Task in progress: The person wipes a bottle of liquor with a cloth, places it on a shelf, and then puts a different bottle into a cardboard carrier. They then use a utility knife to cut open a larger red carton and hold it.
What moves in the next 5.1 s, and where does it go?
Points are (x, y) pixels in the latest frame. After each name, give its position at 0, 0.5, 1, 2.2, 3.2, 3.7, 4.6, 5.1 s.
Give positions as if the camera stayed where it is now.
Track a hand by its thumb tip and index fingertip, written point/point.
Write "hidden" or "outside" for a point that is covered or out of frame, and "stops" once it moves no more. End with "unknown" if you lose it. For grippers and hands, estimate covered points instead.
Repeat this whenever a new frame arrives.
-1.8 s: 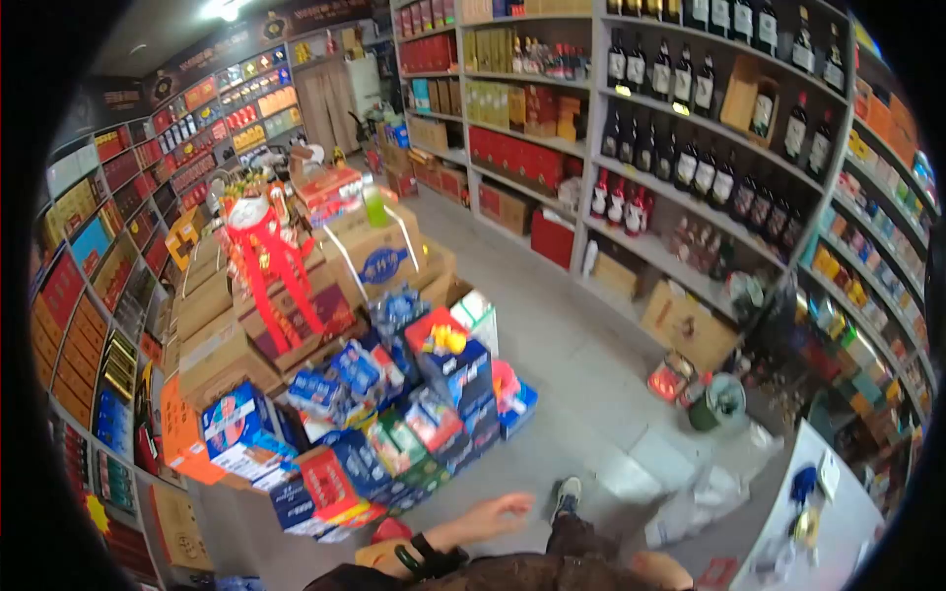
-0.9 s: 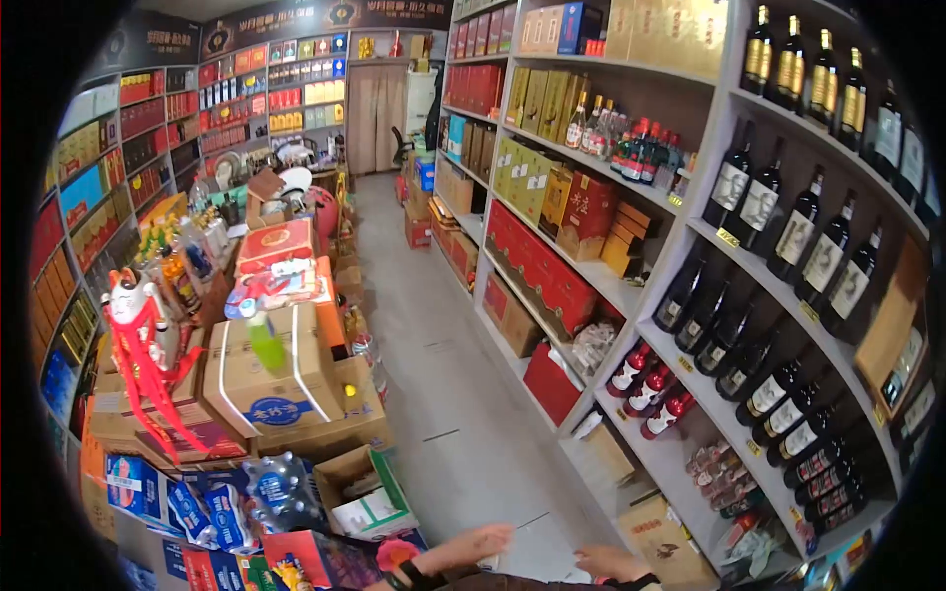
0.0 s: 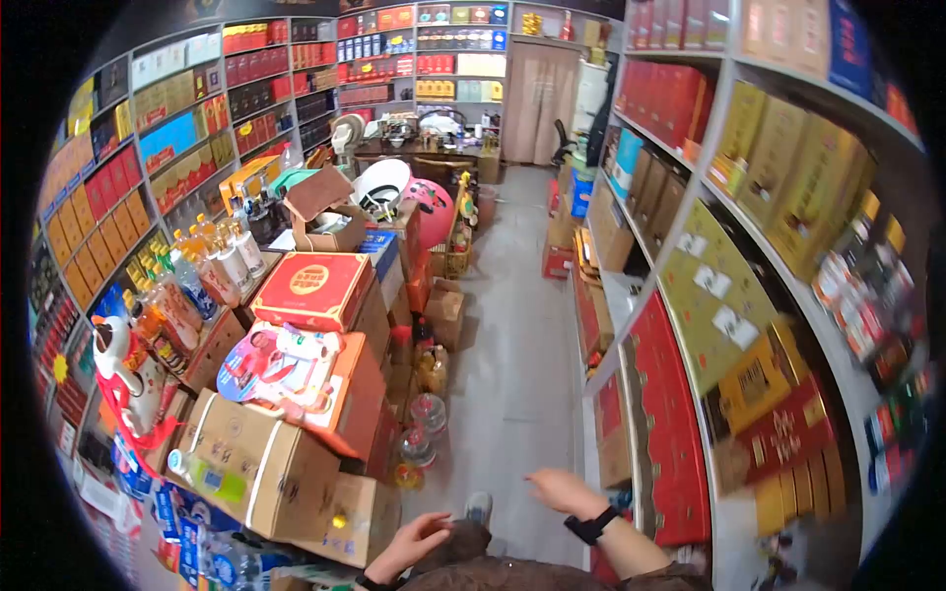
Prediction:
sleeve of clear plastic cups: hidden hidden hidden (579, 165) (579, 165) (580, 165) (575, 179) (566, 140)
black power cord: hidden hidden hidden (586, 164) (586, 164) (586, 164) (587, 179) (586, 142)
left hand: (446, 533)/(449, 516) (468, 301)/(468, 296) (511, 222)/(512, 222) (530, 142)/(532, 144) (529, 129)/(530, 131) (546, 129)/(547, 131) (557, 131)/(558, 134) (556, 130)/(558, 132)
right hand: (534, 493)/(529, 481) (590, 379)/(591, 380) (579, 290)/(581, 292) (548, 161)/(547, 163) (553, 143)/(553, 145) (579, 166)/(581, 168) (572, 179)/(572, 178) (571, 141)/(570, 141)

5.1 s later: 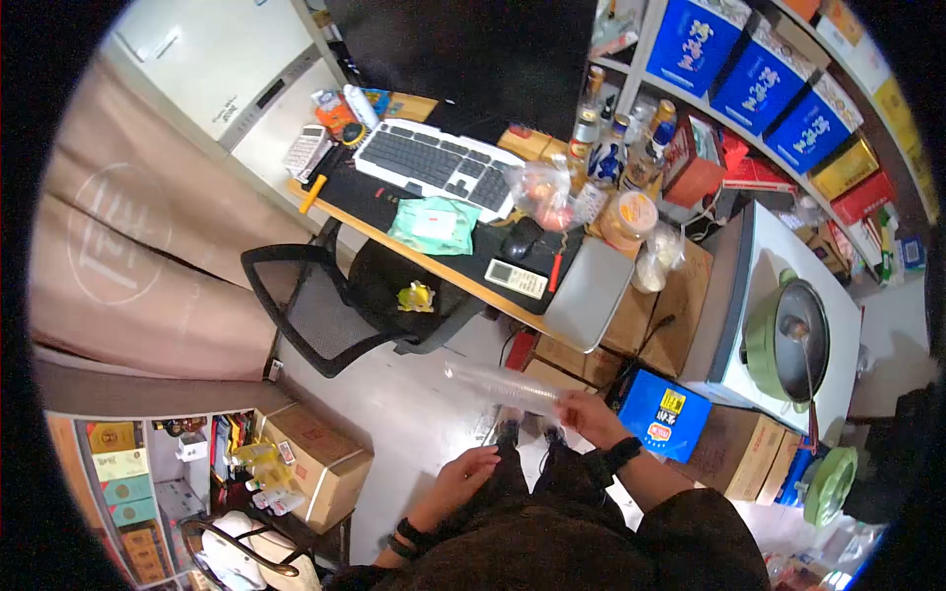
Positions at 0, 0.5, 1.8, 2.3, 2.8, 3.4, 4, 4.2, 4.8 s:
sleeve of clear plastic cups: (506, 389) (508, 225) (523, 222) stops
brown cardboard carton: (563, 369) (563, 369) (557, 383) (553, 397) stops
left hand: (490, 468)/(493, 449) (472, 475)/(473, 455) (560, 395)/(563, 383) (555, 400)/(551, 402) (531, 387)/(529, 384) (530, 388)/(526, 376) stops
right hand: (562, 398)/(560, 399) (555, 248)/(551, 251) (567, 397)/(572, 398) (567, 409)/(568, 408) (559, 390)/(559, 383) (541, 363)/(544, 357) (551, 384)/(551, 383) (545, 381)/(546, 378) (530, 372)/(529, 367)

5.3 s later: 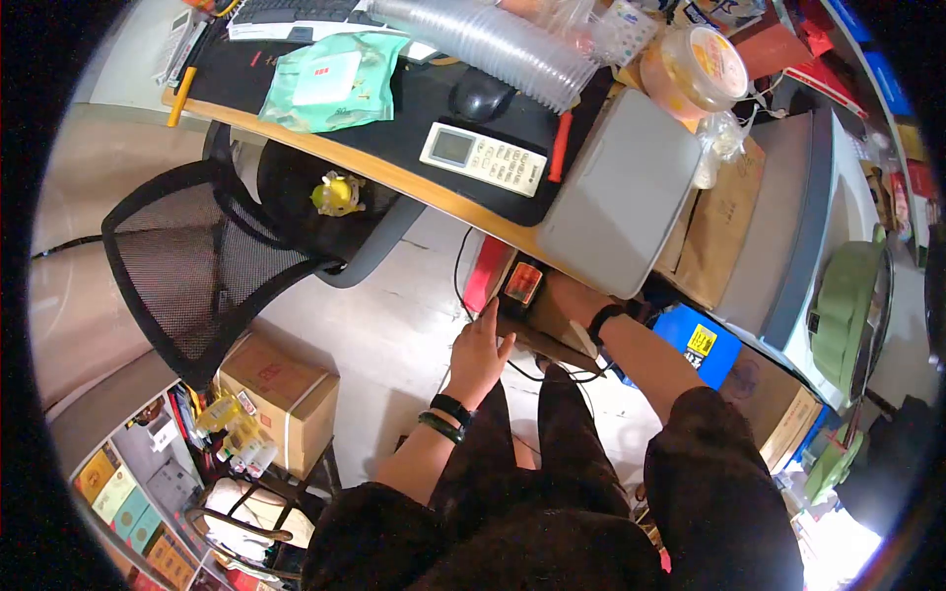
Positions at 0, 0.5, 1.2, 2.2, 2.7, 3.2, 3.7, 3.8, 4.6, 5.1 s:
brown cardboard carton: (550, 313) (542, 311) (542, 311) (565, 299) (565, 299) hidden hidden hidden hidden hidden
dark liquor bottle with red cap and label: (522, 285) (523, 280) (525, 287) (601, 399) (629, 580) (699, 573) (782, 541) (784, 541) (826, 506) (833, 510)
left hand: (510, 336)/(492, 299) (511, 333)/(492, 295) (513, 334)/(492, 299) (479, 457)/(479, 424) (618, 581)/(635, 569) (696, 585)/(703, 567) (785, 546)/(781, 539) (791, 543)/(784, 539) (826, 507)/(826, 503) (834, 513)/(831, 510)
right hand: (552, 272)/(553, 268) (534, 243)/(535, 241) (538, 248)/(540, 247) (618, 436)/(623, 445) outside outside (742, 572)/(741, 566) (749, 569)/(748, 564) (806, 532)/(805, 527) (830, 524)/(829, 521)

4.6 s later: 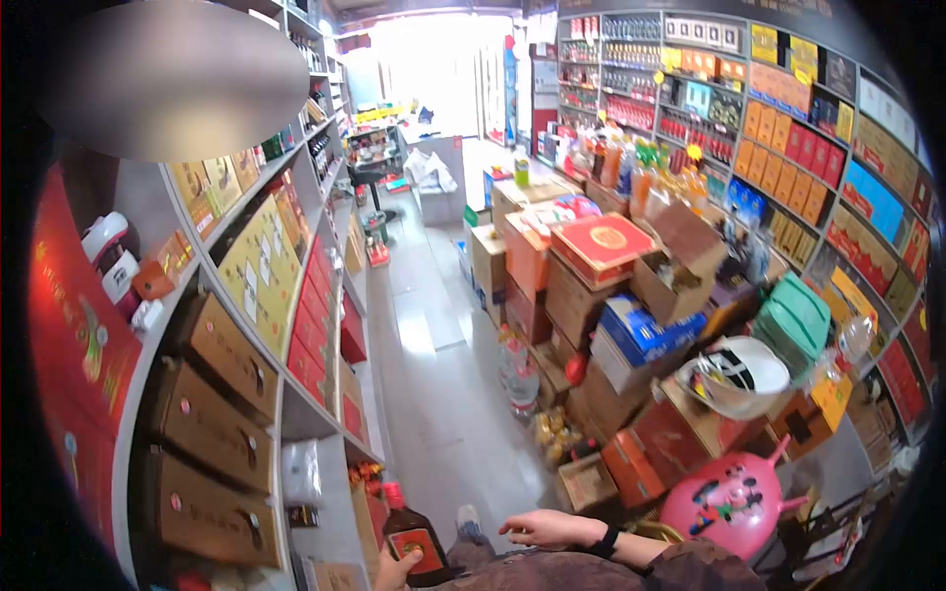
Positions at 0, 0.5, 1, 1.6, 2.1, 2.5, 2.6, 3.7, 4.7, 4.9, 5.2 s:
dark liquor bottle with red cap and label: (412, 544) (398, 355) (376, 249) (383, 187) (403, 160) (416, 151) (422, 147) (489, 117) (527, 108) (531, 104) (538, 100)
left hand: (416, 548)/(409, 532) (399, 358)/(403, 350) (377, 263)/(375, 265) (380, 191)/(382, 193) (400, 166)/(401, 167) (414, 156)/(416, 157) (420, 151)/(422, 151) (487, 120)/(489, 121) (524, 110)/(526, 111) (528, 107)/(530, 108) (537, 102)/(539, 103)
right hand: (509, 536)/(501, 529) (423, 326)/(423, 320) (379, 227)/(381, 234) (389, 178)/(391, 181) (406, 152)/(407, 156) (419, 144)/(420, 147) (425, 141)/(427, 144) (492, 112)/(493, 114) (529, 104)/(529, 106) (533, 101)/(534, 102) (540, 96)/(541, 97)

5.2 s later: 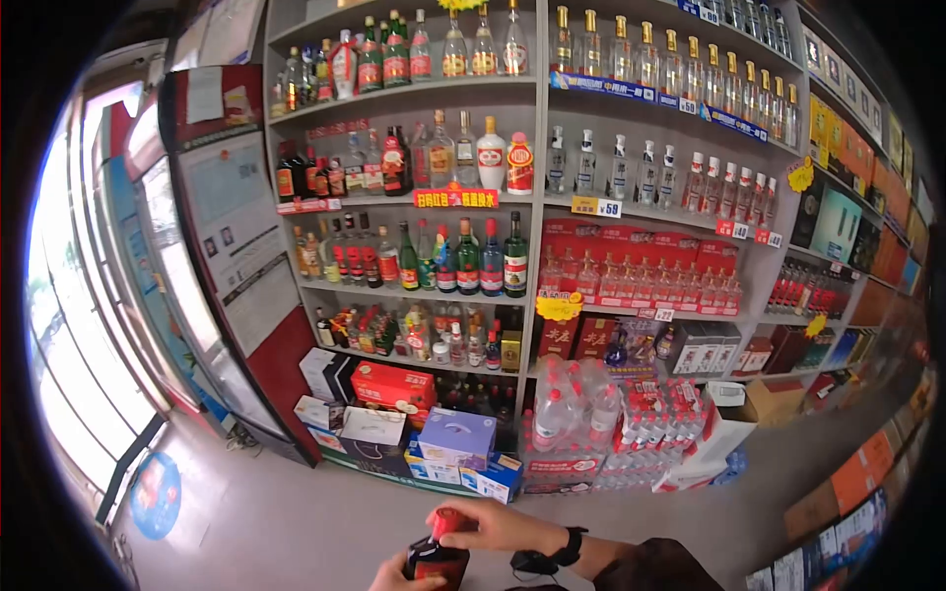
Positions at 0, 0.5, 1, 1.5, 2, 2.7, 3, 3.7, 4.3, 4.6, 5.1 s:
dark liquor bottle with red cap and label: (439, 560) (422, 395) (378, 263) (318, 189) (297, 164) (302, 179) stops
left hand: (443, 578)/(434, 551) (408, 405)/(413, 389) (373, 270)/(375, 256) (307, 199)/(315, 195) (300, 217)/(307, 214) (296, 222)/(302, 219) (294, 223)/(301, 220) (295, 227)/(304, 224) (301, 230)/(309, 228) (314, 242)/(322, 239) (320, 266)/(329, 262)
right hand: (445, 542)/(433, 521) (409, 360)/(413, 347) (365, 227)/(372, 222) (305, 159)/(317, 158) (294, 141)/(305, 138) (296, 157)/(307, 151) (298, 159)/(308, 153) (297, 159)/(307, 158) (293, 146)/(301, 147) (306, 230)/(304, 227) (373, 297)/(373, 298)

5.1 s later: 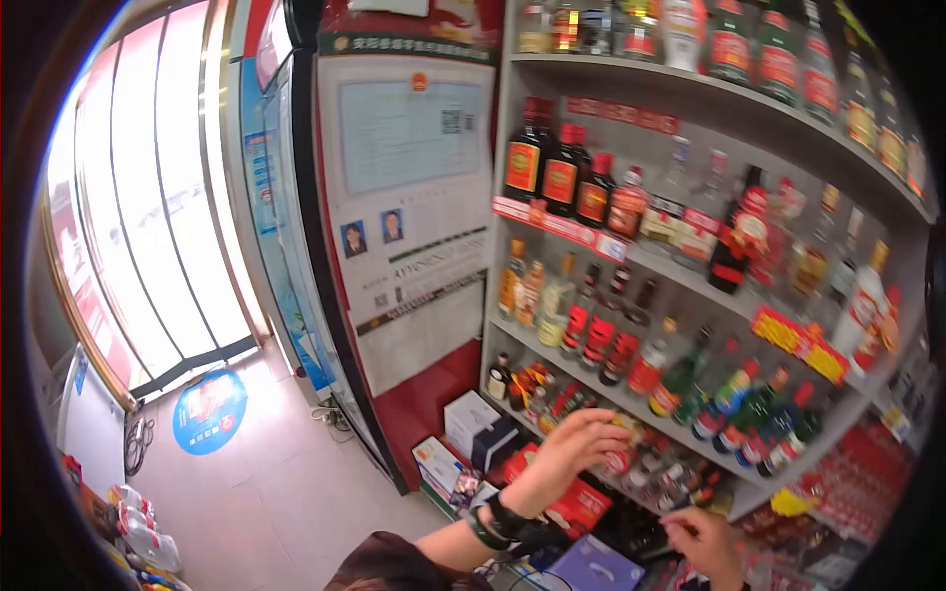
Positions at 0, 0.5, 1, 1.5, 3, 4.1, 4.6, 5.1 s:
left hand: (596, 428)/(612, 417) outside unknown
right hand: (668, 530)/(665, 524) outside unknown

